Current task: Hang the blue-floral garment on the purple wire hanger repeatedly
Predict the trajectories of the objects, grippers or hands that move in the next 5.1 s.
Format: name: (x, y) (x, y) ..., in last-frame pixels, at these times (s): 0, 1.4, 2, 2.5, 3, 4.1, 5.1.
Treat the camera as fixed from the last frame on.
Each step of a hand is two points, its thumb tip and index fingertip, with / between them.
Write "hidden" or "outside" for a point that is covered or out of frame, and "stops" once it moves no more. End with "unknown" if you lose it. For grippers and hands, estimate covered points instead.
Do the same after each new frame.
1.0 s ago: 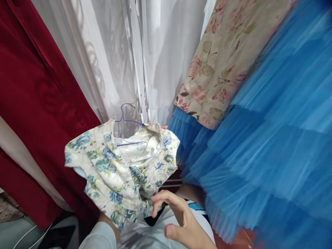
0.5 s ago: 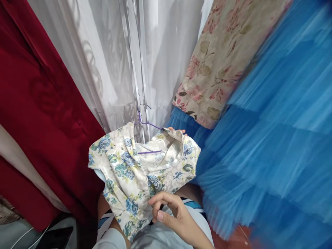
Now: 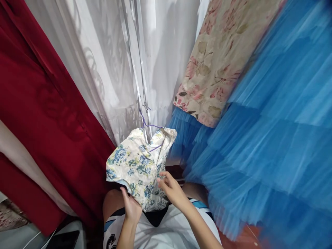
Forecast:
blue-floral white garment: (143, 168) (143, 165) (146, 166) (142, 158) (154, 167) (172, 171) (149, 168)
purple wire hanger: (147, 135) (141, 131) stops
left hand: (131, 183)/(139, 176) (151, 187)/(151, 193) (144, 145)/(147, 144) (104, 136)/(107, 138) (128, 168)/(131, 170) (148, 178)/(144, 183) (117, 156)/(118, 153)
right hand: (158, 179)/(158, 177) (145, 141)/(147, 147) (148, 145)/(151, 150) (146, 161)/(150, 165) (152, 174)/(152, 175) (185, 147)/(184, 148) (168, 144)/(166, 143)

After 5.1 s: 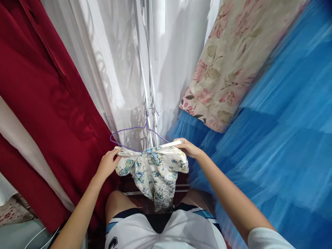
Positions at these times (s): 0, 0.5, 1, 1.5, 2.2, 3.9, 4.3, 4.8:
blue-floral white garment: (154, 172) (158, 172) (150, 165) (151, 165) (157, 170) (163, 163) (161, 171) (158, 167)
purple wire hanger: (144, 136) (143, 134) (143, 133) (145, 133) (151, 134) (172, 133) (158, 141) (159, 139)
left hand: (122, 157)/(123, 155) (123, 154)/(126, 151) (116, 147)/(117, 144) (117, 138)/(120, 132) (125, 141)/(126, 143) (133, 169)/(143, 162) (144, 182)/(138, 175) (149, 190)/(146, 183)
right hand: (175, 148)/(173, 147) (162, 141)/(160, 143) (162, 140)/(160, 141) (162, 140)/(159, 141) (195, 146)/(188, 149) (210, 147)/(207, 151) (202, 145)/(201, 149) (166, 177)/(166, 184)

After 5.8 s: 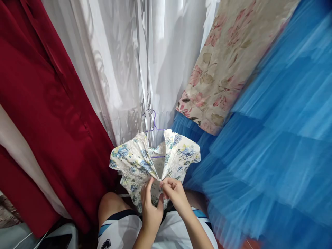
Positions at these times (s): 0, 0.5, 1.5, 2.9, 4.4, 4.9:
blue-floral white garment: (155, 167) (155, 165) (158, 160) (152, 163) (170, 158) (179, 166)
left hand: (160, 194)/(153, 181) (168, 212)/(173, 213) (160, 172)/(161, 171) (137, 134)/(138, 134) (171, 154)/(171, 155) (152, 161)/(151, 153)
right hand: (159, 182)/(162, 191) (159, 158)/(159, 164) (162, 167)/(163, 173) (160, 156)/(163, 162) (167, 170)/(166, 169) (186, 163)/(186, 164)

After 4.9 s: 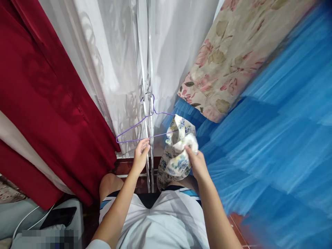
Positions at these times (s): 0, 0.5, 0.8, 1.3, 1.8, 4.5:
blue-floral white garment: (177, 152) (174, 164) (177, 165) (177, 176) (146, 157) (165, 148)
purple wire hanger: (151, 124) (153, 124) (153, 124) (153, 124) (153, 124) (142, 123)
left hand: (151, 147)/(150, 140) (168, 173)/(176, 166) (181, 159)/(186, 157) (152, 168)/(148, 171) (120, 141)/(119, 141) (80, 231)/(68, 229)
right hand: (185, 150)/(184, 151) (167, 180)/(164, 182) (173, 189)/(173, 189) (183, 167)/(183, 168) (167, 135)/(164, 134) (191, 146)/(190, 137)

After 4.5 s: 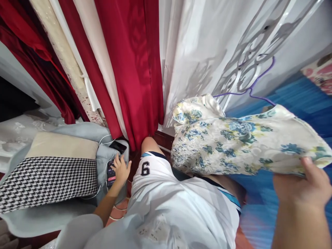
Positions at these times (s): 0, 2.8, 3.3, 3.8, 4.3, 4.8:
blue-floral white garment: (239, 142) hidden hidden (200, 136) (204, 132) (210, 133)
purple wire hanger: (249, 95) hidden hidden (251, 104) (242, 99) (242, 99)
right hand: (307, 159)/(310, 145) (247, 202)/(223, 183) (246, 200)/(223, 184) (215, 156)/(213, 157) (206, 155)/(205, 161) (235, 120)/(234, 128)

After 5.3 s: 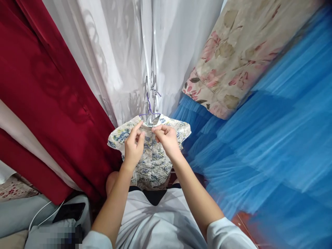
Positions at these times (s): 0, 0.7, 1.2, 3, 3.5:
blue-floral white garment: (150, 151) (153, 145) (163, 146) (170, 171) (158, 170)
left hand: (145, 136)/(145, 129) (106, 139)/(108, 141) (136, 155)/(136, 154) (168, 151)/(173, 146) unknown
right hand: (153, 129)/(154, 134) (149, 157)/(151, 160) (168, 159)/(170, 163) (167, 156)/(163, 162) (174, 163)/(171, 159)

